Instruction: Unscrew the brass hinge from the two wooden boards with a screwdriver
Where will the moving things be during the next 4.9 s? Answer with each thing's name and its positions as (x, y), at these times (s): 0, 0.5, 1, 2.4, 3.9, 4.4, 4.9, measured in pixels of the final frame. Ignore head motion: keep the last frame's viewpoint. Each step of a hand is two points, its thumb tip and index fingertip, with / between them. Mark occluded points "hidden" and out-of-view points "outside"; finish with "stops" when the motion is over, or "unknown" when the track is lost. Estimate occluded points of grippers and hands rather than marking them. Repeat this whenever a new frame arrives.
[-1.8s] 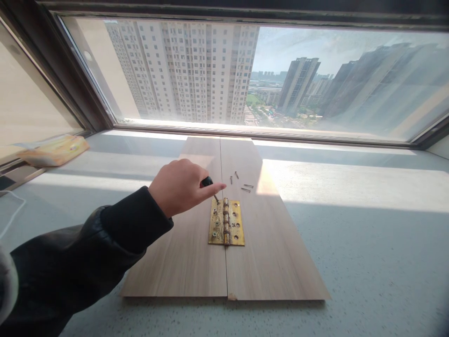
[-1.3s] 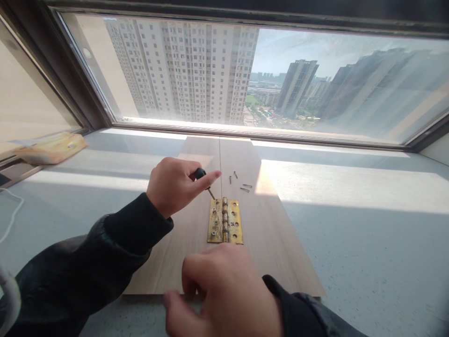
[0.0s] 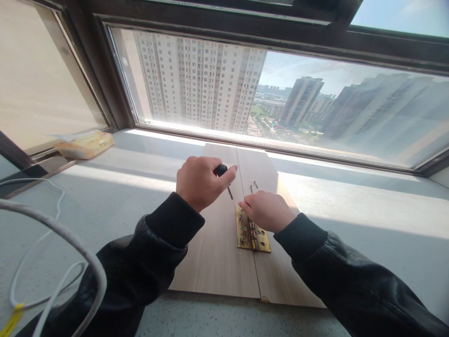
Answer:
black-handled stubby screwdriver: (226, 181) (227, 187) (236, 191) (246, 200) (252, 203) (250, 199) (248, 198)
left hand: (236, 166)/(215, 184) (241, 179)/(228, 187) (246, 184)/(235, 184) (254, 201)/(249, 193) (251, 199)/(266, 189) (256, 199)/(251, 194) (259, 198)/(250, 193)
right hand: (242, 201)/(254, 213) (259, 192)/(259, 195) (278, 183)/(279, 191) (252, 319)/(281, 335) (252, 321)/(281, 333) (252, 319)/(278, 336) (251, 317)/(276, 336)

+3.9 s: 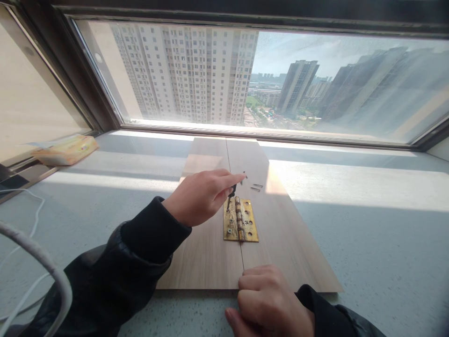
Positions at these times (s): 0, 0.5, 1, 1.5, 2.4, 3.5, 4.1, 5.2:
left hand: (229, 189)/(246, 177) (235, 188)/(231, 184) (239, 187)/(230, 184) (235, 198)/(238, 195) (241, 190)/(227, 191) (241, 194)/(237, 187) (236, 197)/(226, 190) (217, 185)/(222, 180)
right hand: (233, 312)/(261, 322) (233, 310)/(258, 326) (232, 308)/(256, 326) (232, 308)/(258, 326) (243, 203)/(264, 229) (228, 184)/(248, 192) (215, 173)/(236, 187) (214, 175)/(233, 188)

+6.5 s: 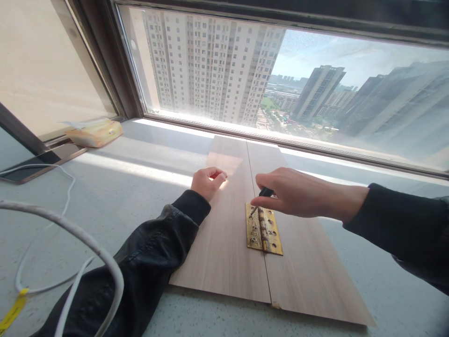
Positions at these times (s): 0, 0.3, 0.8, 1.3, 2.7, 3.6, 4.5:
right hand: (251, 201)/(271, 198) (251, 191)/(279, 201) (260, 205)/(276, 203) (259, 210)/(275, 208) (248, 196)/(272, 202) (251, 201)/(273, 202) (251, 193)/(268, 192)

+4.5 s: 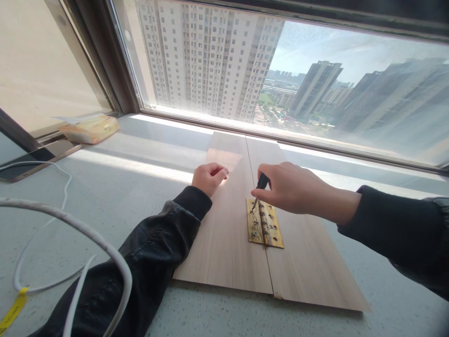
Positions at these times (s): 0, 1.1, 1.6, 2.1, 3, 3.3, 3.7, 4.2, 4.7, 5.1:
black-handled stubby screwdriver: (260, 190) (265, 197) (256, 201) (259, 194) (259, 195) (262, 197) (260, 199) (259, 198) (263, 196) (263, 193)
right hand: (252, 188)/(269, 186) (265, 185)/(280, 192) (250, 182)/(262, 191) (252, 186)/(267, 191) (257, 191)/(264, 196) (264, 183)/(276, 194) (258, 194)/(269, 200) (256, 186)/(266, 192) (259, 186)/(268, 193) (261, 178)/(277, 193)

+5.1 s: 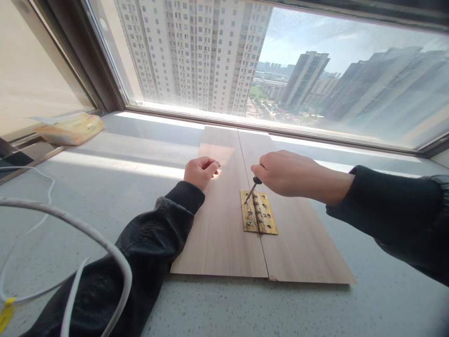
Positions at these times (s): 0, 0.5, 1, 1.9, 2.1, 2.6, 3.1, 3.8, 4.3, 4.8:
right hand: (252, 168)/(269, 182) (247, 177)/(271, 185) (244, 183)/(266, 190) (248, 182)/(258, 180) (251, 180)/(266, 182) (247, 183)/(253, 186) (250, 177)/(258, 183) (257, 186)/(253, 188) (251, 185)/(246, 177) (258, 178)/(256, 182)

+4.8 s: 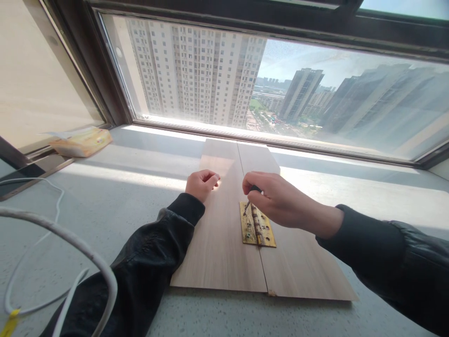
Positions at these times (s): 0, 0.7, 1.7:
black-handled stubby screwdriver: (252, 196) hidden (295, 205)
small metal screw: (245, 213) hidden (255, 185)
right hand: (254, 191)/(253, 195) (239, 206)/(250, 215) (302, 164)/(309, 184)

